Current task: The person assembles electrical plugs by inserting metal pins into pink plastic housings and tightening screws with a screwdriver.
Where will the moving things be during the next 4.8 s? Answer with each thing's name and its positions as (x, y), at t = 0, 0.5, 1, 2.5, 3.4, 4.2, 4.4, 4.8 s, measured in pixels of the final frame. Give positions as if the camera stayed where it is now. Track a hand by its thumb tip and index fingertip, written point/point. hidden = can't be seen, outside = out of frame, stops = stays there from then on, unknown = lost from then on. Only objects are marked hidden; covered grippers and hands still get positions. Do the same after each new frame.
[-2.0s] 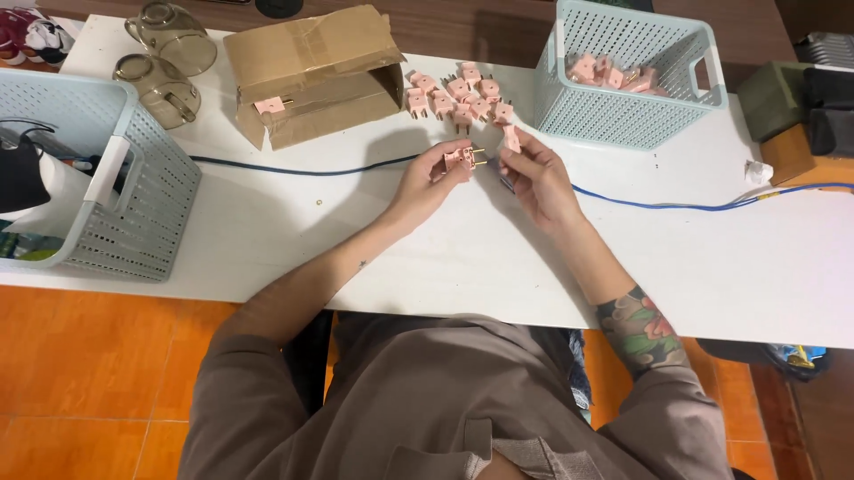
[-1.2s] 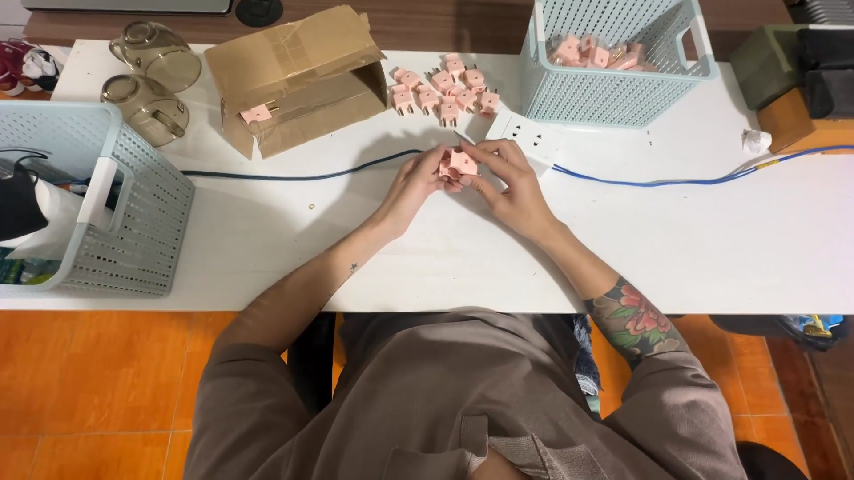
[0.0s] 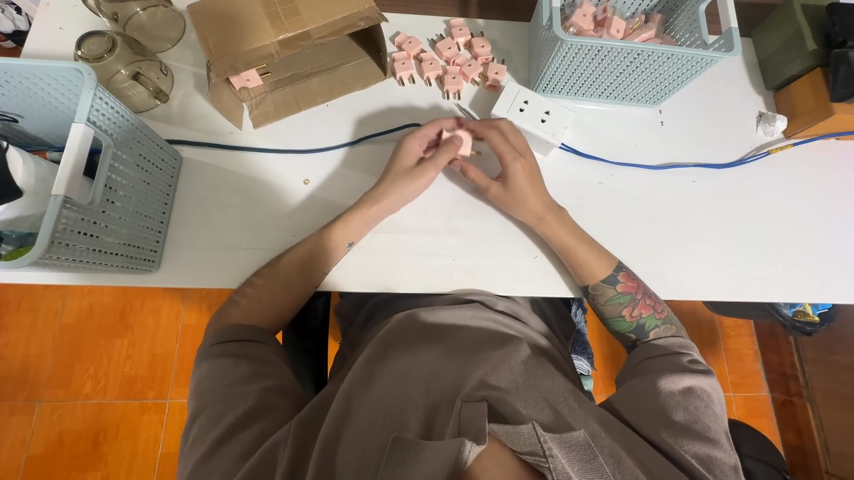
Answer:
pink plug body with metal pins: (456, 143) (424, 97) (430, 103) (454, 137) (444, 110) (428, 92) (420, 85) (420, 86)
pink plug cover: (459, 141) (424, 96) (430, 102) (454, 136) (444, 109) (428, 92) (420, 85) (420, 86)
left hand: (461, 136)/(471, 121) (419, 96)/(425, 74) (424, 101)/(433, 83) (456, 144)/(462, 122) (446, 118)/(446, 102) (419, 101)/(421, 88) (412, 93)/(413, 83) (413, 91)/(414, 81)
right hand: (453, 160)/(460, 123) (450, 154)/(446, 145) (448, 158)/(447, 151) (464, 141)/(470, 137) (459, 136)/(452, 137) (434, 153)/(428, 138) (430, 161)/(421, 146) (428, 149)/(431, 147)

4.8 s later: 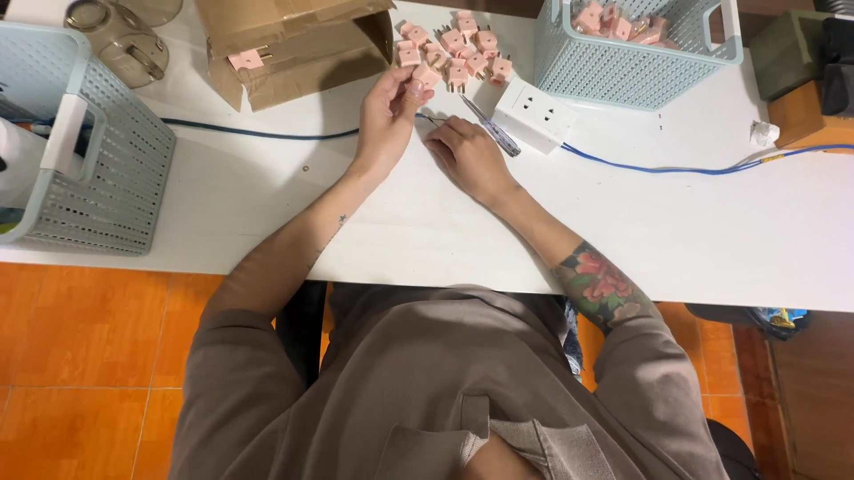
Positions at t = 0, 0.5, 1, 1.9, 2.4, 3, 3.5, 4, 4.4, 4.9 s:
pink plug body with metal pins: (426, 77) (458, 121) (459, 121) (462, 104) (462, 101) (433, 78) (427, 73) (429, 73) (430, 73) (440, 77)
pink plug cover: (426, 77) (458, 123) (459, 122) (462, 104) (462, 101) (433, 78) (427, 73) (429, 73) (430, 73) (440, 77)
clear-handled screwdriver: (492, 128) hidden hidden hidden hidden (492, 125) (495, 102) (490, 106) (490, 111) (480, 109)
left hand: (419, 82)/(419, 72) (458, 112)/(466, 113) (462, 111)/(467, 118) (459, 110)/(463, 106) (452, 105)/(457, 101) (422, 80)/(427, 80) (414, 74)/(421, 75) (417, 79)/(423, 77) (425, 85)/(422, 77) (436, 93)/(431, 88)
right hand: (430, 142)/(433, 141) (471, 118)/(465, 113) (470, 120)/(466, 116) (467, 119)/(472, 116) (485, 106)/(505, 90) (499, 146)/(509, 139) (505, 114)/(503, 98) (500, 122)/(499, 104) (496, 124)/(496, 107) (491, 120)/(489, 117)

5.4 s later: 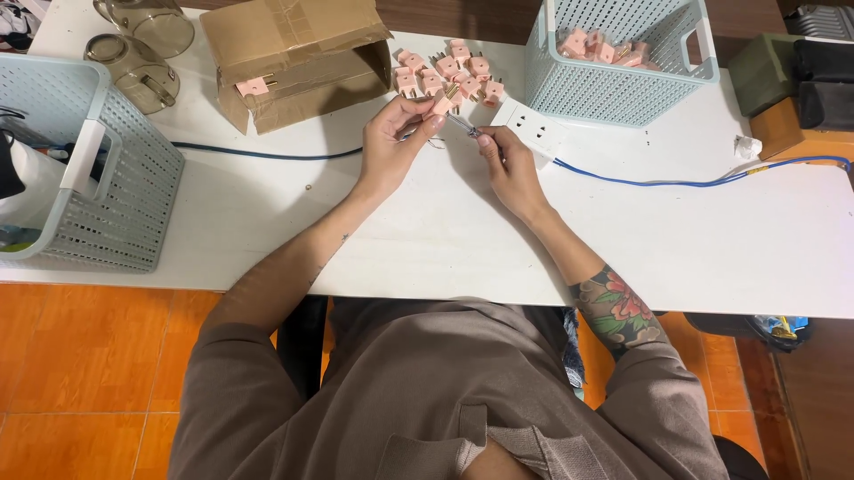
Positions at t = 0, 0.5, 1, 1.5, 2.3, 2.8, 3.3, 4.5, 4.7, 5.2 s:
pink plug body with metal pins: (443, 105) (446, 109) (449, 110) (449, 110) (448, 110) (447, 107) (447, 106) (452, 96) (345, 109) (264, 98)
pink plug cover: (443, 105) (446, 109) (449, 110) (449, 110) (448, 110) (447, 107) (447, 106) (452, 96) (345, 109) (264, 98)
clear-handled screwdriver: (470, 129) (476, 137) (474, 136) (473, 135) (471, 135) (469, 138) (470, 141) (474, 160) stops
left hand: (443, 121)/(432, 108) (444, 123)/(434, 112) (446, 126)/(438, 117) (446, 126)/(437, 117) (444, 125)/(437, 117) (440, 121)/(435, 114) (439, 120)/(433, 114) (441, 130)/(416, 111) (407, 112)/(392, 76) (413, 119)/(380, 99)
right hand: (481, 135)/(475, 137) (470, 144)/(480, 135) (469, 143)/(472, 138) (475, 137)/(468, 133) (476, 136)/(465, 140) (471, 144)/(467, 145) (471, 142)/(461, 152) (457, 105)/(459, 85) (360, 119)/(355, 97) (279, 104)/(281, 104)

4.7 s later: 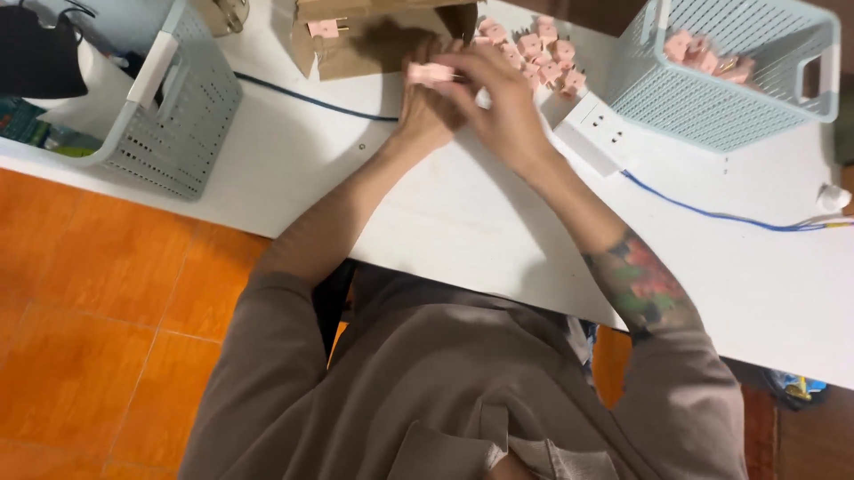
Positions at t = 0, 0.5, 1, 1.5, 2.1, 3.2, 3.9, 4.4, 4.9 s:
pink plug body with metal pins: (430, 73) (333, 44) (328, 39) (337, 32) stops
pink plug cover: (430, 73) (333, 44) (328, 39) (337, 32) stops
dark blue cable: (358, 113) (358, 113) (358, 113) (358, 113) (378, 124) (380, 128) stops
left hand: (476, 88)/(469, 45) (480, 96)/(449, 67) (481, 95)/(451, 68) (498, 122)/(480, 120) (512, 151)/(502, 150) (527, 165)/(511, 166) (531, 159)/(506, 166) (533, 160)/(510, 165) (531, 163)/(520, 164)
right hand: (438, 86)/(438, 61) (345, 52)/(348, 53) (327, 49)/(352, 59) (513, 122)/(510, 109) (534, 159)/(533, 146) (543, 161)/(542, 163) (552, 155)/(547, 157) stops

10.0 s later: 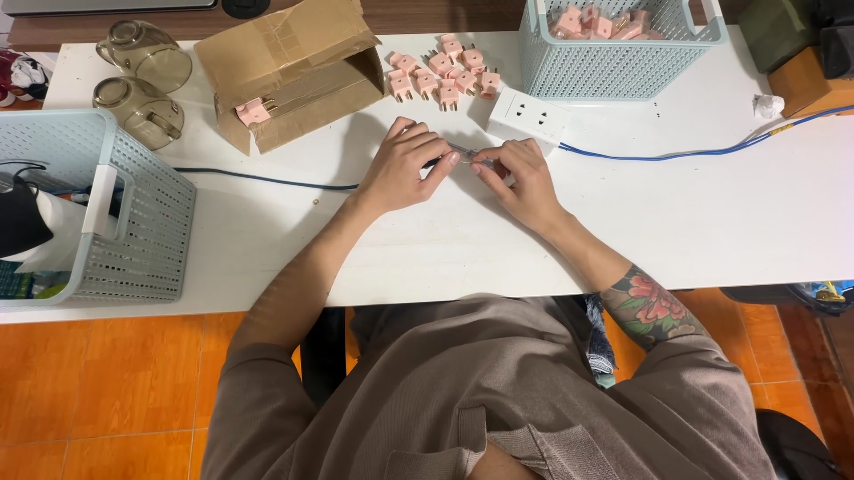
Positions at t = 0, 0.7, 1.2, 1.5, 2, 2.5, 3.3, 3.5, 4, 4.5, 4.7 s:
clear-handled screwdriver: (470, 155) (470, 155) (470, 155) (470, 155) (470, 155) (484, 160) (482, 151) (494, 135) (529, 110) (548, 107) (541, 97)
pink two-pin plug: (448, 95) (448, 95) (448, 95) (448, 95) (448, 95) (448, 95) (448, 95) (448, 95) (450, 96) (474, 151) (475, 151)
left hand: (456, 155)/(444, 166) (460, 159)/(448, 166) (456, 157)/(447, 166) (458, 159)/(447, 167) (458, 158)/(449, 163) (429, 146)/(414, 156) (424, 155)/(417, 154) (426, 135)/(421, 117) (475, 127)/(468, 117) (477, 164)/(468, 143) (478, 167)/(467, 144)
right hand: (471, 167)/(476, 160) (475, 170)/(474, 169) (474, 168)/(477, 162) (473, 169)/(478, 164) (478, 163)/(482, 163) (478, 173)/(486, 150) (493, 162)/(497, 154) (507, 150)/(511, 140) (532, 122)/(538, 118) (545, 107)/(552, 98) (544, 96)/(537, 101)

